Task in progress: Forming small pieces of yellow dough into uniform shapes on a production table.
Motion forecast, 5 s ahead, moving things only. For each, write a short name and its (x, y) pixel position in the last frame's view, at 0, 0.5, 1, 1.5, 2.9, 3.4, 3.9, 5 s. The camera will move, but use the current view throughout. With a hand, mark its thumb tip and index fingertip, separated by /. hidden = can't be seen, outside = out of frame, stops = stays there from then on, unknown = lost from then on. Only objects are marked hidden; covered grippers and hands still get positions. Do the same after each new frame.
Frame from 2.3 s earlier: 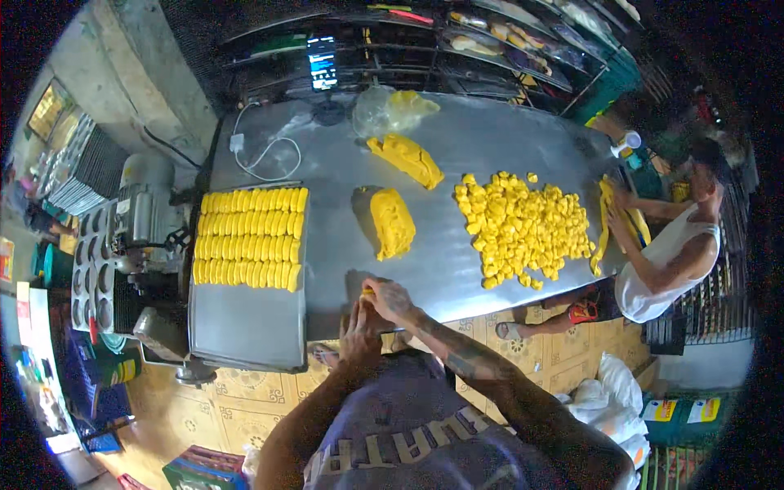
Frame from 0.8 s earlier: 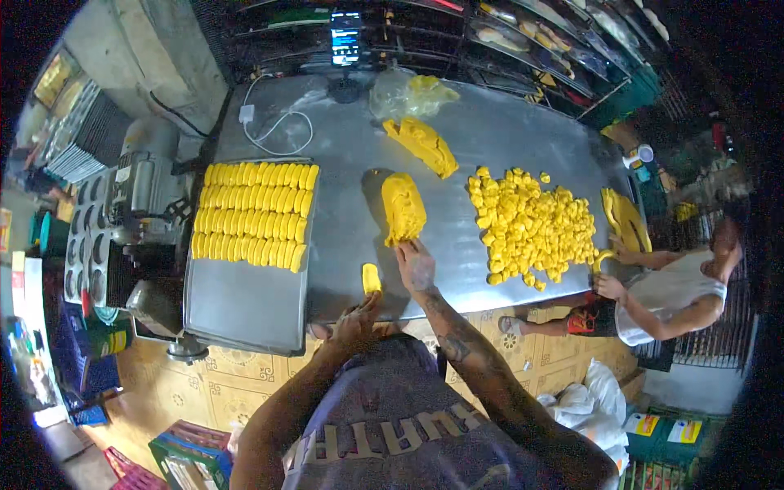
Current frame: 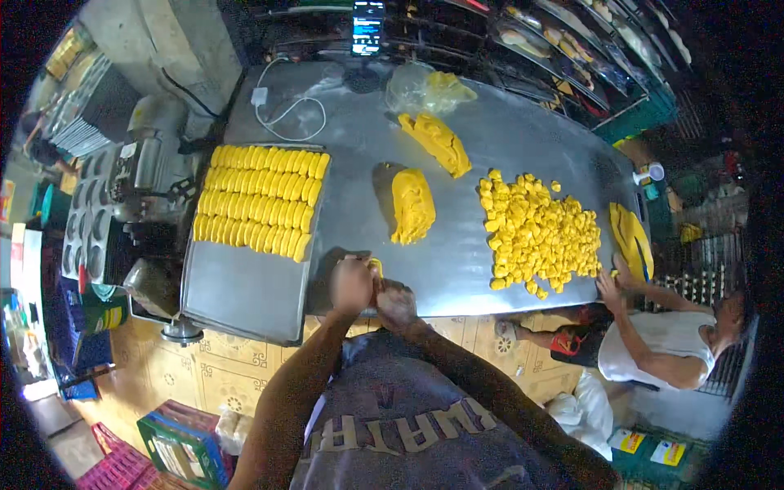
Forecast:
small yellow dough piece: (375, 269) (376, 271) (371, 272) (376, 276) (377, 288) (380, 295) (196, 249) (193, 253)
left hand: (373, 268)/(368, 258) (365, 277)/(366, 267) (365, 280)/(363, 269) (366, 282)/(366, 273) (369, 297)/(372, 287) (380, 300)/(380, 284) (201, 257)/(195, 254) (350, 324)/(343, 312)
right hand: (377, 305)/(376, 291) (386, 276)/(381, 261) (390, 280)/(379, 263) (390, 286)/(383, 274) (385, 285)/(385, 281) (399, 295)/(397, 271) (388, 297)/(387, 281) (475, 189)/(477, 186)

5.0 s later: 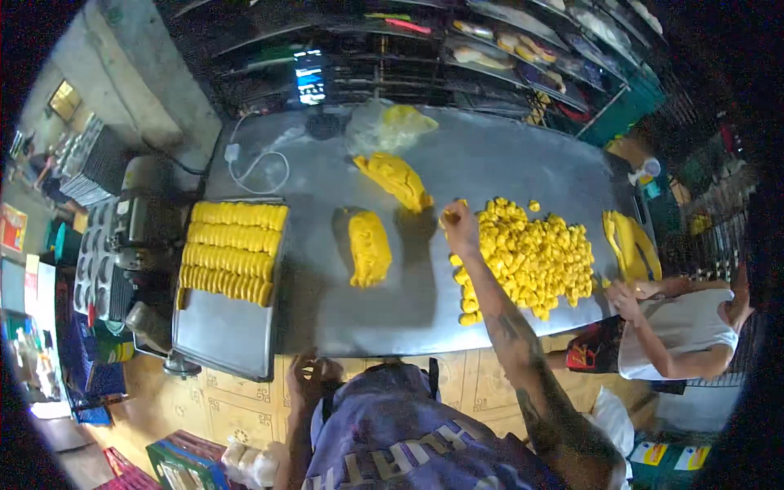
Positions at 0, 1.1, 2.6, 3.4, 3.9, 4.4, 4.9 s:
small yellow dough piece: (451, 216) (332, 312) (337, 316) (345, 312) (339, 316) stops
left hand: (320, 363)/(314, 352) (360, 351)/(342, 322) (361, 366)/(350, 335) (341, 310)/(340, 301) (333, 318)/(337, 312) (340, 326)/(340, 323) (339, 328)/(338, 316)
right hand: (442, 222)/(443, 219) (333, 306)/(335, 301) (369, 288)/(372, 285) (355, 339)/(354, 328) (357, 319)/(346, 305) (359, 323)/(349, 311) (363, 326)/(353, 314)

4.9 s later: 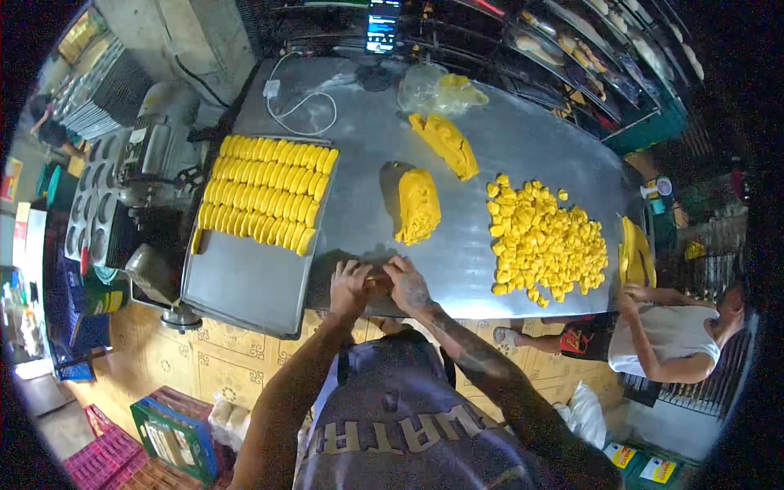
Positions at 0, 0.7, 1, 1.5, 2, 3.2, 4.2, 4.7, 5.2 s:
small yellow dough piece: (377, 278) (373, 282) (376, 285) (365, 282) (205, 237) stops
small yellow dough piece: hidden hidden hidden hidden hidden (402, 272) (376, 272) (382, 271) (381, 266)
left hand: (371, 284)/(372, 273) (368, 291)/(370, 280) (373, 307)/(377, 285) (347, 286)/(344, 275) (208, 248)/(203, 244) (359, 309)/(356, 303) (390, 328)/(384, 292) (390, 328)/(389, 291) (374, 264)/(371, 252)
right hand: (396, 285)/(387, 272) (392, 286)/(383, 276) (390, 287)/(382, 275) (421, 289)/(418, 275) (402, 301)/(402, 292) (404, 272)/(404, 264) (371, 254)/(379, 248) (397, 248)/(400, 239) (381, 285)/(380, 272)

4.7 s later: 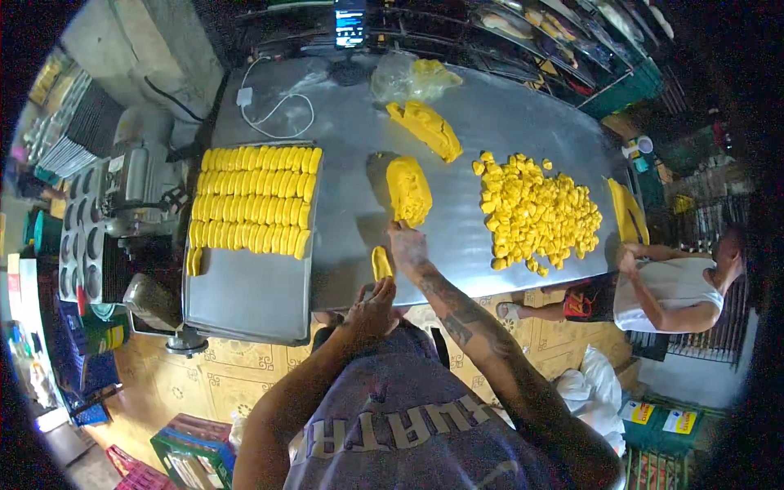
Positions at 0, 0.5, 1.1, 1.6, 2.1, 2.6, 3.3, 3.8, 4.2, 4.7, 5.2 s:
small yellow dough piece: (381, 263) (380, 258) (378, 262) (388, 272) (381, 270) (377, 282) (386, 286) (207, 255) (203, 262) stops
left hand: (397, 318)/(390, 282) (372, 257)/(367, 245) (370, 264)/(365, 260) (379, 279)/(378, 271) (376, 279)/(375, 272) (372, 290)/(370, 273) (389, 293)/(387, 279) (213, 264)/(207, 264) (205, 276)/(204, 268) (362, 314)/(358, 307) (344, 315)/(343, 311)
right hand: (391, 238)/(393, 228) (382, 277)/(379, 264) (392, 266)/(382, 250) (403, 279)/(393, 262) (397, 276)/(387, 263) (399, 280)/(384, 269) (408, 286)/(399, 262) (399, 290)/(398, 279) (446, 283)/(446, 273) (491, 215)/(499, 212) (475, 221)/(482, 218)

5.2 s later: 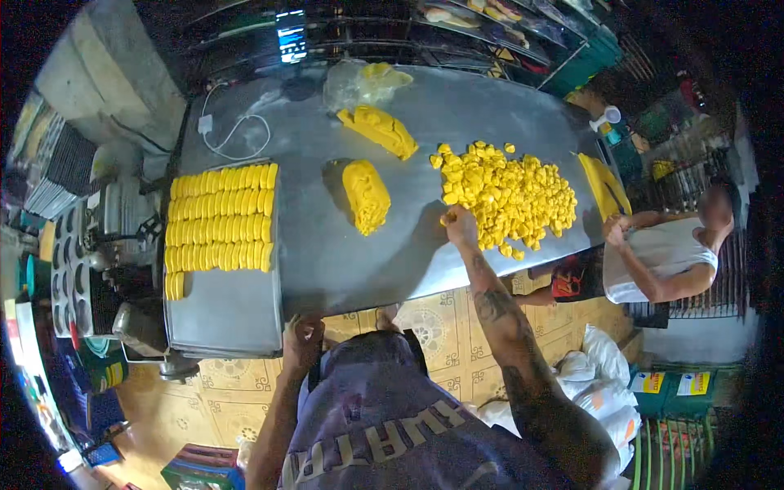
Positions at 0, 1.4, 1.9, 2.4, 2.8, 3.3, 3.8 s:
small yellow dough piece: (446, 219) (334, 278) (339, 276) (335, 277) (335, 271) (343, 277) (335, 280)
left hand: (319, 323)/(318, 319) (358, 326)/(344, 292) (358, 325)/(347, 291) (361, 328)/(347, 295) (334, 277)/(324, 264) (331, 283)/(330, 274) (328, 287)/(327, 282)
right hand: (442, 215)/(449, 211) (326, 264)/(334, 255) (365, 234)/(375, 232) (356, 264)/(356, 264) (344, 292)/(343, 281) (354, 278)/(345, 266) (353, 281)/(338, 268)

